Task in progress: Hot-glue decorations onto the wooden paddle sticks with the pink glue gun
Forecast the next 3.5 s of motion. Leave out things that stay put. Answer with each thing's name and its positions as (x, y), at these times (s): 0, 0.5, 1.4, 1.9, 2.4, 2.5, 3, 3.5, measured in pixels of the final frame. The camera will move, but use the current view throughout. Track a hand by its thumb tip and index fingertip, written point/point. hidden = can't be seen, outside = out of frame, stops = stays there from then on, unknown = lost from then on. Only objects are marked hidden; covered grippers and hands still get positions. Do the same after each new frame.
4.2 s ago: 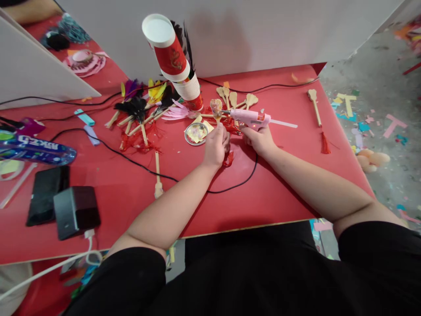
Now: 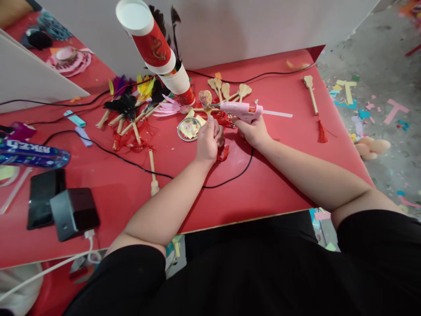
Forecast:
pink hot glue gun: (239, 110) (242, 108) (240, 110) (242, 107) (243, 108) (242, 108) (241, 109) (252, 99)
left hand: (202, 109)/(214, 136) (206, 109)/(215, 136) (206, 111)/(216, 137) (208, 111)/(217, 138) (211, 111)/(217, 138) (211, 112)/(218, 138) (212, 111)/(217, 138) (205, 108)/(217, 134)
right hand: (229, 119)/(238, 122) (231, 117)/(242, 122) (228, 119)/(240, 124) (230, 119)/(242, 127) (228, 119)/(244, 126) (229, 119)/(244, 126) (228, 118)/(243, 125) (235, 109)/(249, 119)

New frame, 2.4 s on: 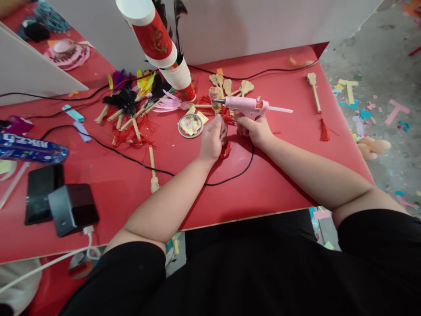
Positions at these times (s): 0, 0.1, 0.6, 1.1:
pink hot glue gun: (245, 104) (244, 104) (243, 106) (255, 95)
right hand: (230, 116)/(246, 123) (231, 116)/(246, 123) (230, 115)/(245, 122) (238, 105)/(251, 117)

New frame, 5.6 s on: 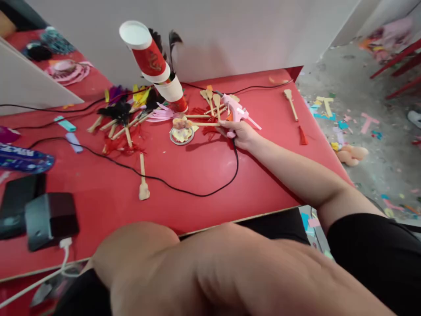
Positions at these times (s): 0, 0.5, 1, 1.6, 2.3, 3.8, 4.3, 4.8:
pink hot glue gun: hidden hidden (238, 106) (244, 95) (232, 106) (227, 111) stops
decorated wooden paddle stick with red tassel: hidden hidden (205, 111) (197, 123) (205, 121) (202, 119) stops

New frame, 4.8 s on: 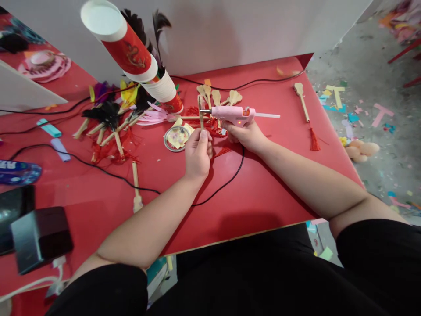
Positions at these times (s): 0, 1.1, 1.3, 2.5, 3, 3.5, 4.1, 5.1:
pink hot glue gun: (232, 113) (247, 97) (245, 102) (239, 106) (235, 114) (239, 116) hidden (236, 115)
right hand: (216, 120)/(228, 127) (228, 104)/(236, 114) (228, 111)/(239, 117) (226, 120)/(243, 126) (218, 121)/(225, 116) (221, 123)/(228, 122) unknown

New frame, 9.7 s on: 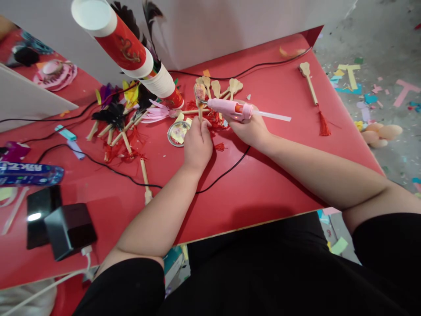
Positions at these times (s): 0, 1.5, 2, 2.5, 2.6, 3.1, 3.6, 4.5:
pink hot glue gun: (230, 109) (231, 106) (230, 110) (234, 106) (236, 104) (242, 96) (242, 96) (239, 99)
decorated wooden paddle stick with red tassel: (201, 115) (198, 115) (198, 114) (200, 114) (200, 114) (209, 118) stops
left hand: (206, 119)/(209, 127) (202, 116)/(208, 126) (200, 116)/(205, 130) (202, 117)/(208, 133) (202, 118)/(208, 133) (210, 120)/(212, 138) stops
right hand: (222, 118)/(221, 113) (220, 115)/(221, 110) (218, 119)/(220, 114) (217, 116)/(223, 113) (217, 113)/(226, 113) (223, 104)/(232, 115) (224, 104)/(234, 115) (220, 107)/(235, 118)

